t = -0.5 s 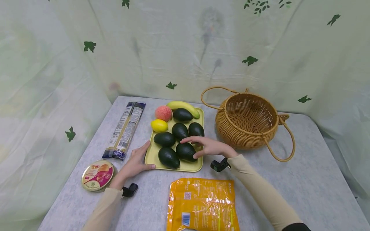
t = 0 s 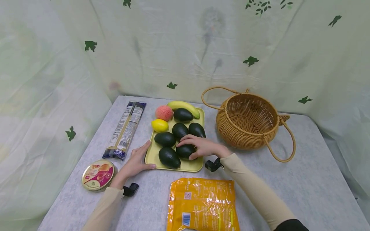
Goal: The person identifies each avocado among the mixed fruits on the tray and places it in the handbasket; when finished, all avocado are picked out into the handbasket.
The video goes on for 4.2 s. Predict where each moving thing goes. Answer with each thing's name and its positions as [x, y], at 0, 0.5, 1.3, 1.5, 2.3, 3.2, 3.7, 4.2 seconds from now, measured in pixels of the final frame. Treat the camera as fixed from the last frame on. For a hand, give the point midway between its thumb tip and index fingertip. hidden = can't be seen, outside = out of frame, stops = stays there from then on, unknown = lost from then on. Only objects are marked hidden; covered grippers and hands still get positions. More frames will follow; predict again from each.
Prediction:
dark green avocado: [186, 151] [189, 148] [242, 110] [249, 109] [241, 115] [252, 119] stops
right hand: [178, 152] [182, 148] [236, 107] [243, 105] [234, 111] [237, 104] [216, 110] [184, 130]

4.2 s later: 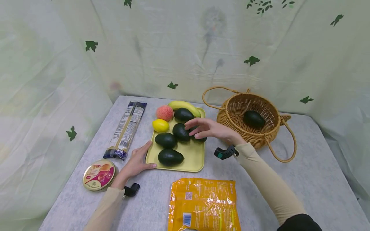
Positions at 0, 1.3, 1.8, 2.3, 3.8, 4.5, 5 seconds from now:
dark green avocado: [171, 157] [170, 158] [170, 159] [182, 153] [264, 109] [260, 116] [255, 127]
right hand: [185, 130] [164, 159] [162, 161] [174, 151] [262, 103] [253, 111] [250, 113]

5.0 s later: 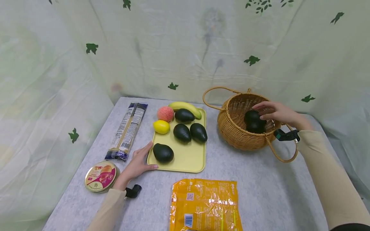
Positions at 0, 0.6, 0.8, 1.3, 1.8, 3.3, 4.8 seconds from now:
dark green avocado: [163, 153] [163, 153] [163, 153] [163, 153] [163, 153] [164, 153] [245, 108]
right hand: [250, 112] [239, 108] [229, 110] [197, 124] [172, 138] [155, 154] [240, 104]

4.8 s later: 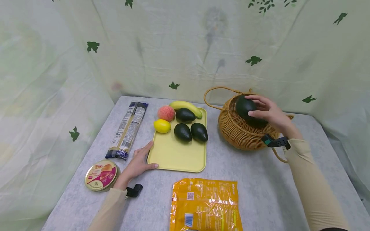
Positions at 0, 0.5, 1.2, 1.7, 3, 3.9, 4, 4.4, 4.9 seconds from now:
dark green avocado: [246, 108] [259, 110] [235, 115] stops
dark green avocado: [199, 132] [199, 132] [199, 132] [199, 132] [199, 132] [199, 132] [199, 132] [199, 129] [205, 119]
right hand: [241, 105] [253, 108] [248, 107] [241, 103] [191, 126] [188, 132] [189, 131] [190, 126] [197, 116]

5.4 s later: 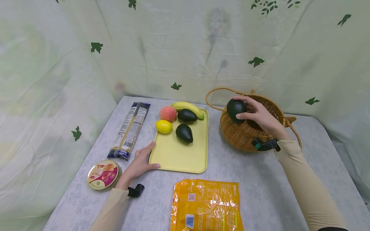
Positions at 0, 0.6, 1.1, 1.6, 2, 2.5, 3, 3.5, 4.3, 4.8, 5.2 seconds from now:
dark green avocado: [236, 111] [270, 112] [272, 114] [256, 130] stops
dark green avocado: [184, 133] [184, 133] [184, 133] [184, 133] [184, 133] [184, 133] [184, 133] [184, 133] [185, 133] [188, 133] [198, 124]
right hand: [229, 107] [263, 106] [263, 110] [253, 118] [249, 113] [232, 110] [200, 117] [185, 126] [174, 132] [178, 131] [188, 121]

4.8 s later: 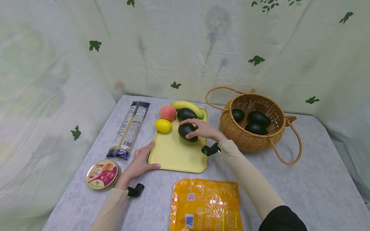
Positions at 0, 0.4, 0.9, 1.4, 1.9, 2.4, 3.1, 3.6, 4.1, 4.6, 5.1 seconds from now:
dark green avocado: [188, 132] [197, 124] [234, 108] [262, 112] [253, 113] [248, 119] hidden hidden hidden hidden hidden
right hand: [177, 130] [188, 121] [226, 103] [256, 105] [246, 108] [234, 111] [233, 99] [203, 101] [185, 105] [180, 112] [178, 115]

